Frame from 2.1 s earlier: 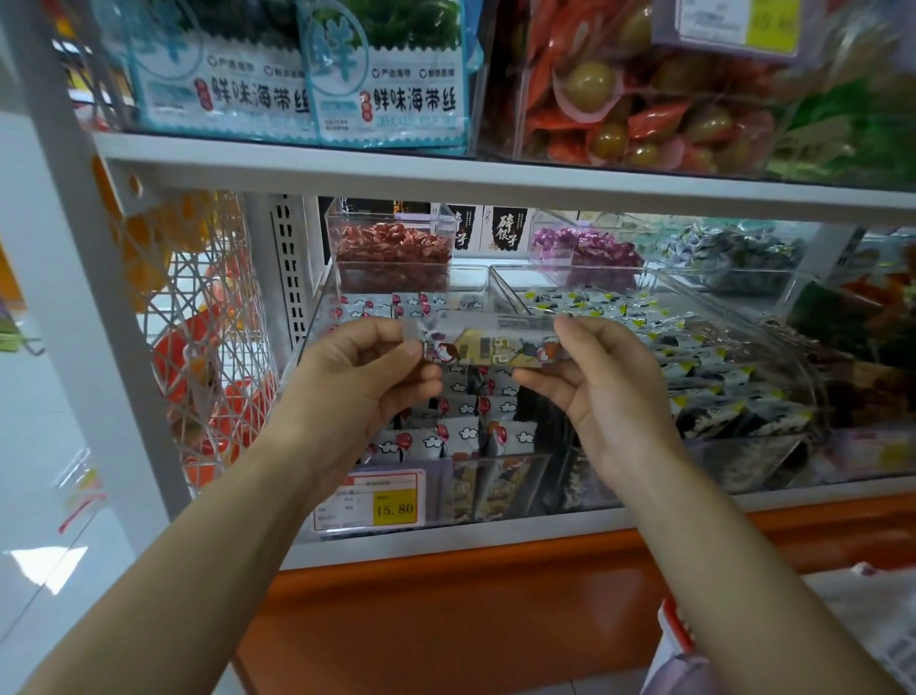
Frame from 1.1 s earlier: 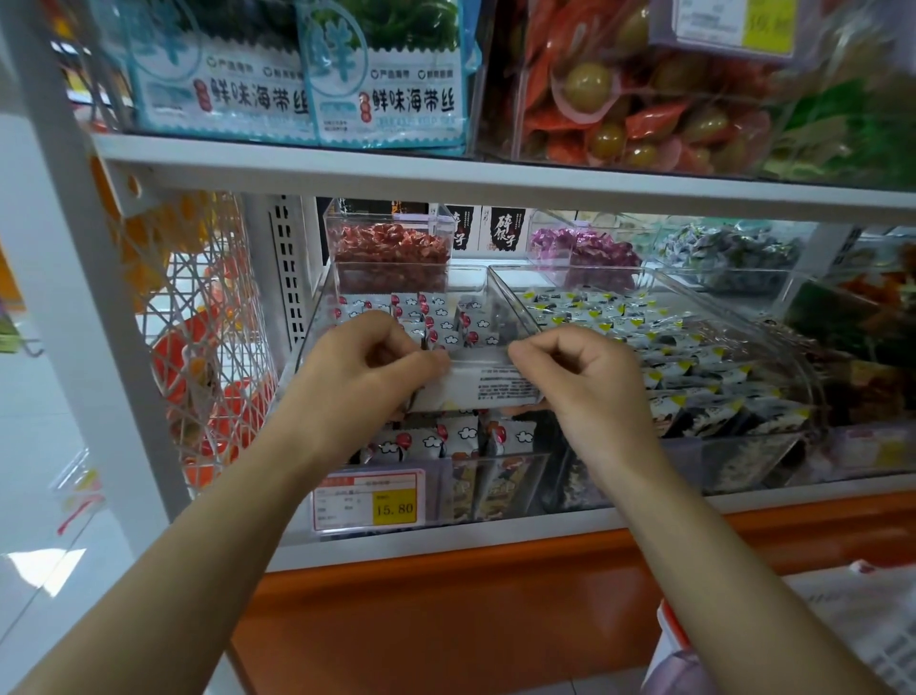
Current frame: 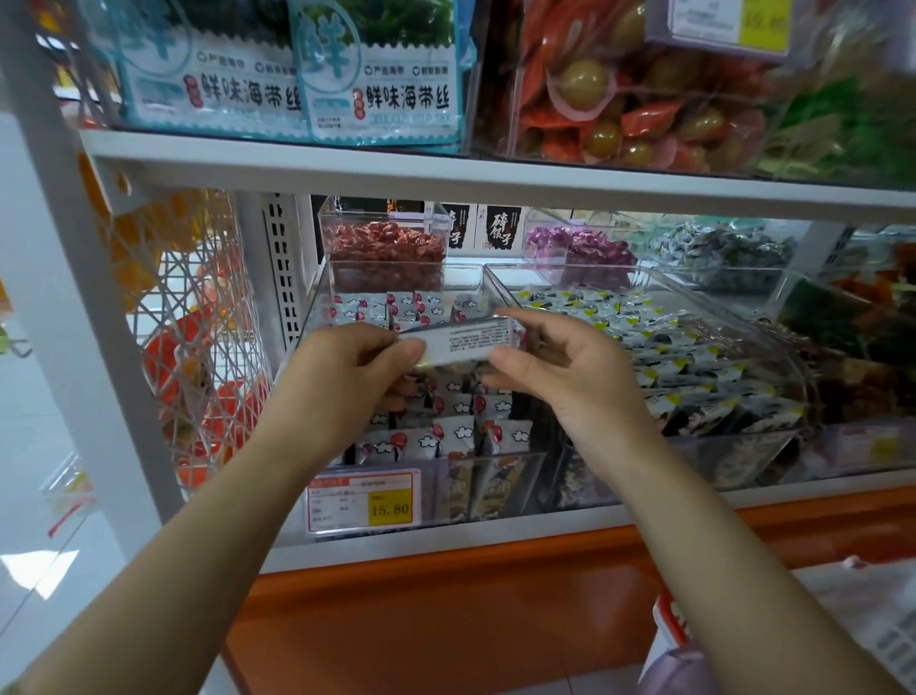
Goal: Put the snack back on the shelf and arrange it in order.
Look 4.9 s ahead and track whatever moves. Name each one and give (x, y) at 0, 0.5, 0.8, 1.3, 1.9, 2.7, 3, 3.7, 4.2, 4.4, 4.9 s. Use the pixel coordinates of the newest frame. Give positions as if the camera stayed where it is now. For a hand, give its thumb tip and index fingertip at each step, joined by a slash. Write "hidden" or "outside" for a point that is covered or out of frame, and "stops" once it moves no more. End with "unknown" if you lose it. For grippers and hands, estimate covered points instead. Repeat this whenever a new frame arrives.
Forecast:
small cartoon-printed snack packet: (461, 341) (472, 282) (430, 273) hidden hidden hidden hidden hidden hidden hidden hidden
small cartoon-printed snack packet: hidden hidden hidden hidden (396, 294) (455, 337) (444, 337) (469, 342) (459, 352) (450, 352) (454, 367)
left hand: (419, 336)/(429, 358) (441, 322)/(421, 320) (441, 331)/(414, 329) (430, 345)/(410, 335) (431, 350)/(400, 333) (393, 333)/(403, 343) (362, 321)/(359, 364) (393, 359)/(389, 351) (405, 360)/(393, 335) (405, 371)/(401, 308) (412, 380)/(431, 327)
right hand: (490, 354)/(491, 312) (481, 256)/(499, 278) (435, 250)/(457, 254) (383, 301)/(396, 315) (392, 270)/(397, 272) (517, 337)/(508, 335) (520, 341)/(497, 336) (537, 343)/(538, 326) (516, 350)/(514, 337) (497, 360)/(496, 316) (488, 364)/(490, 333)

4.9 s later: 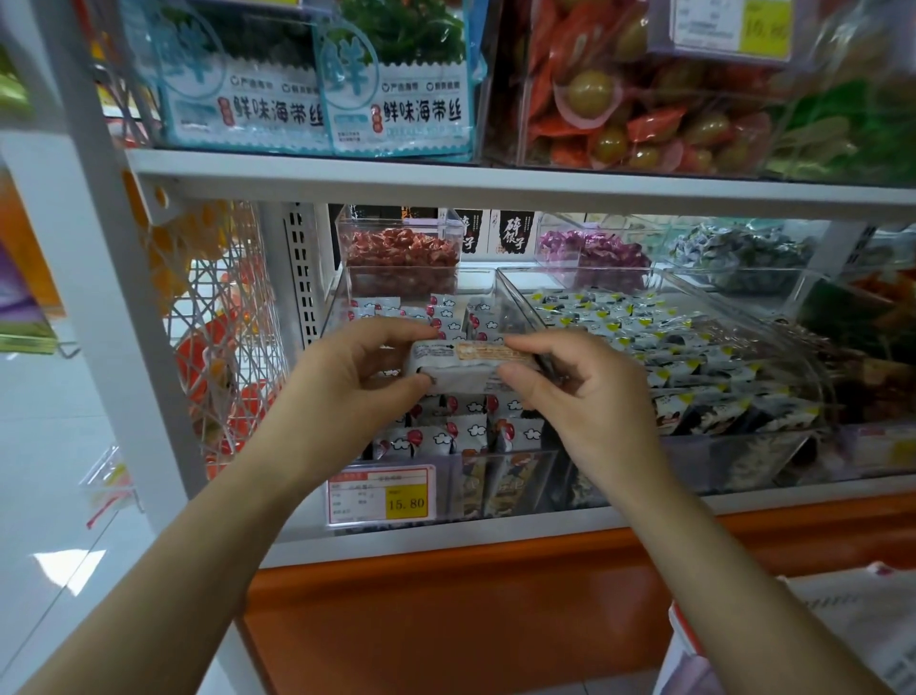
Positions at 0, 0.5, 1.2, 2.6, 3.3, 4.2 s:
small cartoon-printed snack packet: (467, 365) (472, 390) (495, 306) (435, 269) hidden hidden
left hand: (427, 379)/(445, 328) (443, 348)/(443, 367) (421, 307)/(413, 316) (449, 328)/(427, 322) (445, 351)/(428, 324) (432, 397)/(432, 354)
right hand: (499, 363)/(501, 334) (500, 353)/(511, 393) (505, 303)/(520, 294) (444, 257)/(454, 236) (431, 272)/(420, 264) (446, 411)/(457, 411)

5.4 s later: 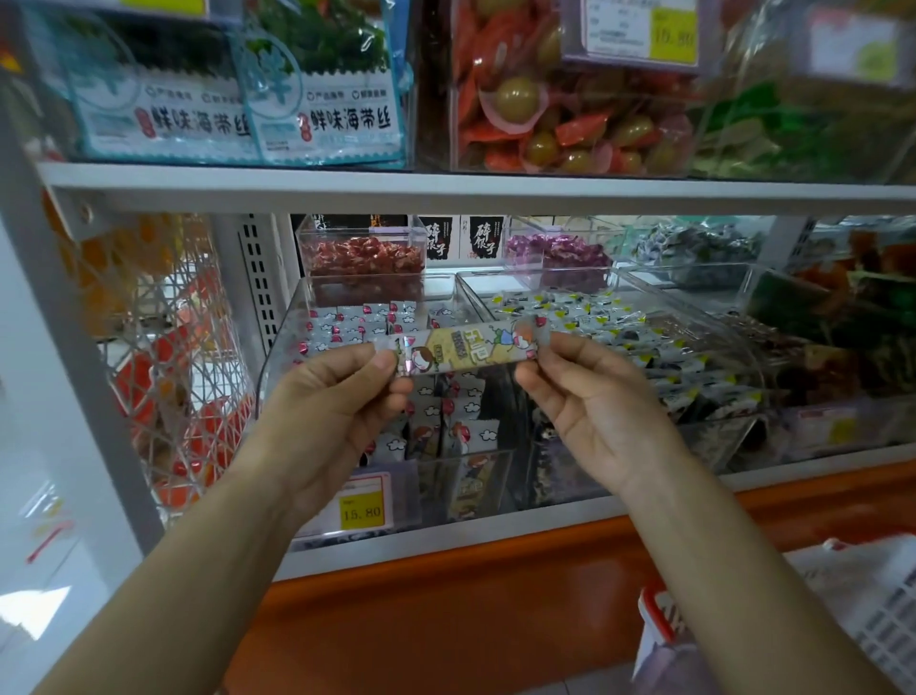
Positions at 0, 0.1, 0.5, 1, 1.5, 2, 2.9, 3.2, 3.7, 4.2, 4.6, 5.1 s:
small cartoon-printed snack packet: (465, 347) (463, 353) (468, 365) (457, 376) (461, 394) (440, 396) (468, 390) (431, 418) (423, 466) stops
small cartoon-printed snack packet: hidden hidden hidden hidden hidden hidden hidden hidden (420, 409) (423, 390) (446, 361) (410, 344)
left hand: (395, 358)/(406, 370) (396, 361)/(408, 369) (400, 362)/(418, 358) (406, 370)/(412, 325) (421, 368)/(429, 384) (395, 351)/(406, 376) (404, 420)/(417, 388) (387, 425)/(407, 392) (376, 400)/(394, 384) (372, 370)/(384, 337) (389, 366)/(389, 334) (334, 334)/(334, 378)
right hand: (535, 355)/(533, 340) (537, 355)/(535, 343) (531, 342)/(516, 346) (499, 353)/(483, 341) (490, 353)/(476, 363) (489, 369)/(476, 382) (491, 350)/(496, 338) (411, 401)/(426, 359) (430, 365)/(404, 359) (419, 357)/(425, 361) (497, 311)/(491, 322) (475, 354)/(472, 335)

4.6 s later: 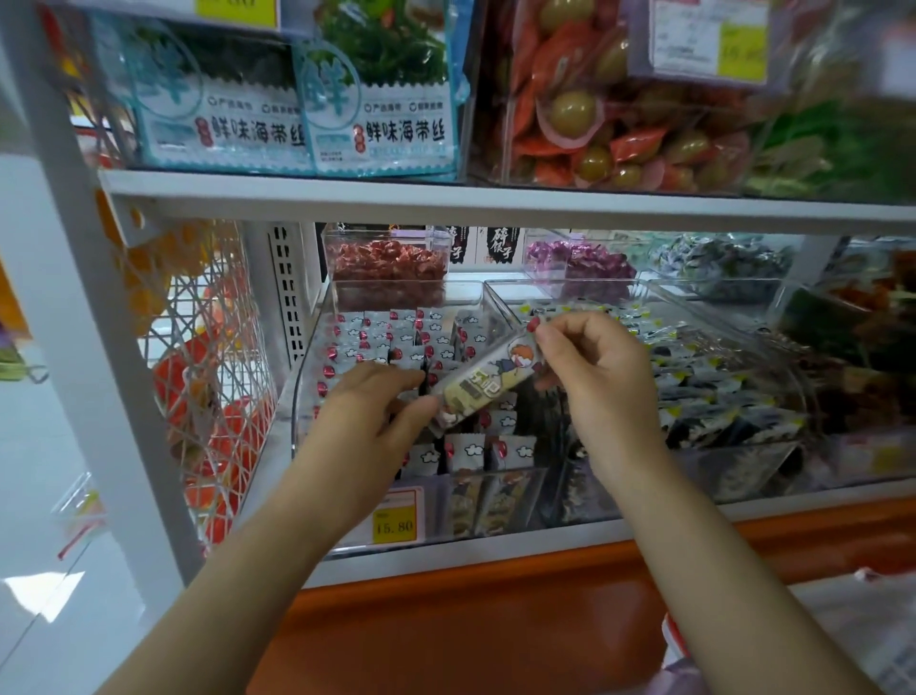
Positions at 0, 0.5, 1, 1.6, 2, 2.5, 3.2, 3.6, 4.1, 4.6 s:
small cartoon-printed snack packet: (487, 377) (454, 359) (476, 360) (463, 388) (476, 401) (445, 382) (466, 380) (460, 401) (454, 427) (454, 427)
left hand: (427, 379)/(426, 345) (375, 346)/(375, 390) (419, 400)/(437, 373) (414, 384)/(424, 344) (433, 386)/(430, 379) (388, 349)/(402, 369) (442, 422)/(441, 419) (454, 439)/(451, 428) (420, 410)/(423, 404) (406, 389)/(415, 365)
right hand: (539, 327)/(533, 338) (516, 370)/(513, 351) (540, 360)/(537, 345) (503, 370)/(493, 355) (497, 366)/(496, 376) (475, 391)/(471, 327) (449, 364)/(465, 323) (445, 403)/(430, 406) (455, 357)/(433, 352) (454, 354)/(458, 361)

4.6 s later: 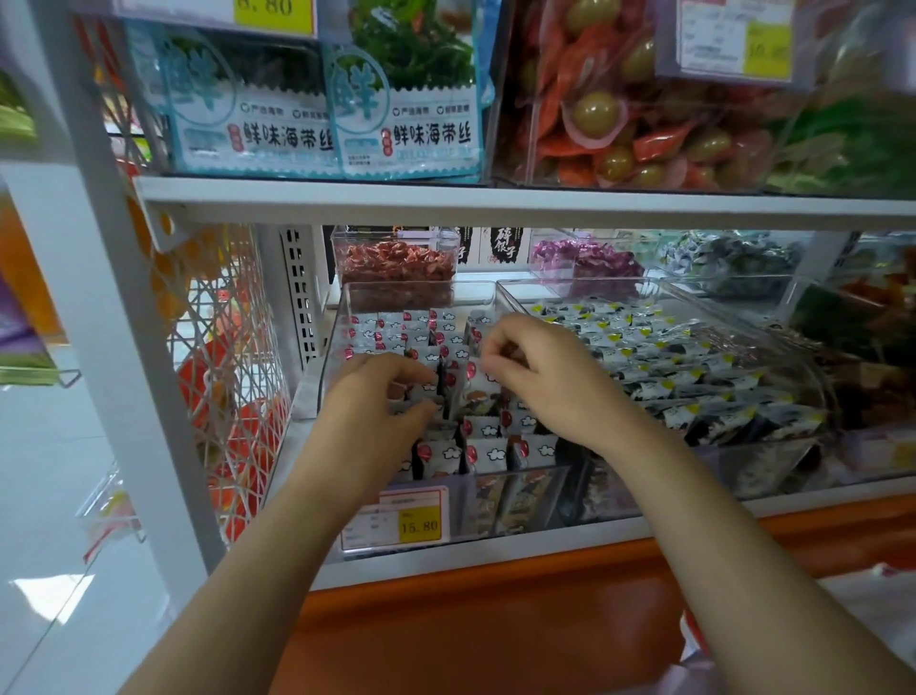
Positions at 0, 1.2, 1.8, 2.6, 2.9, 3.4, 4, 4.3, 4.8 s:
small cartoon-printed snack packet: (478, 390) (472, 355) (474, 368) (491, 407) (485, 408) (456, 386) (536, 344) (497, 360) (479, 380)
left hand: (428, 389)/(436, 365) (400, 365)/(412, 345) (438, 388)/(442, 371) (448, 383)/(451, 397) (455, 376)/(443, 400) (411, 349)/(406, 391) (498, 422)/(490, 385) (484, 439)/(476, 422) (468, 439)/(467, 427)
right hand: (475, 354)/(479, 361) (546, 369)/(536, 335) (528, 367)/(523, 342) (511, 367)/(505, 382) (507, 364)/(499, 380) (479, 402)/(472, 339) (545, 330)/(554, 308) (487, 342)/(503, 324) (462, 395)/(447, 393)

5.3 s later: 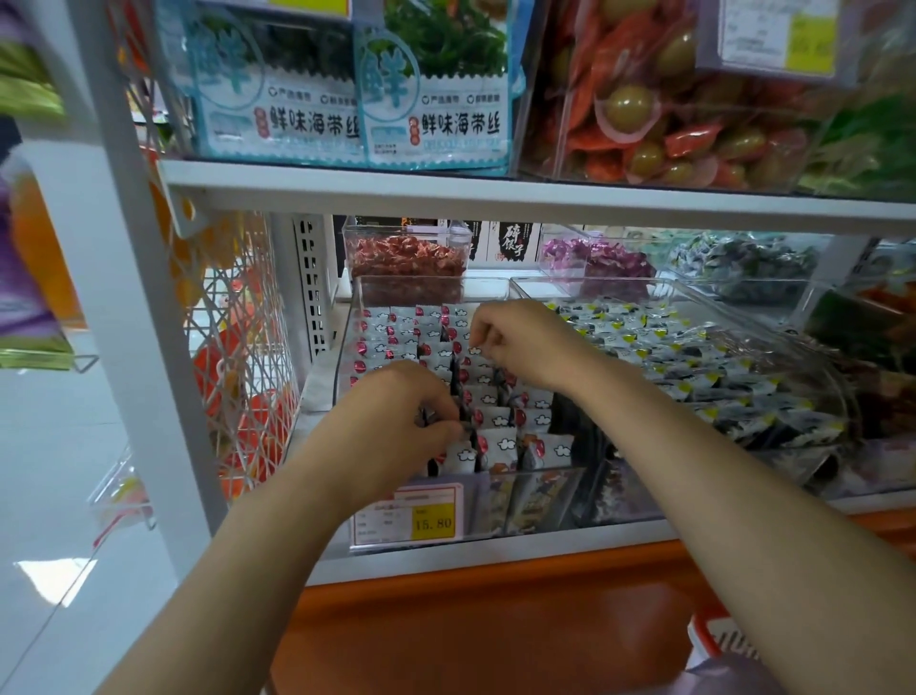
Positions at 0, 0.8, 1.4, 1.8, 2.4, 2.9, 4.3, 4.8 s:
small cartoon-printed snack packet: (475, 373) (501, 347) (486, 344) (495, 354) (500, 391) (484, 402) (483, 363) (474, 378)
left hand: (466, 416)/(463, 417) (427, 355)/(442, 342) (417, 353)/(422, 345) (445, 367)/(453, 370) (466, 384)/(474, 356) (449, 368)/(455, 396) (505, 429)/(488, 400) (466, 416)/(447, 370)
right hand: (490, 343)/(470, 344) (567, 306)/(559, 316) (553, 362)/(551, 344) (565, 360)/(563, 343) (535, 352)/(520, 369) (516, 363)/(506, 391) (459, 365)/(465, 330) (493, 341)/(464, 343)

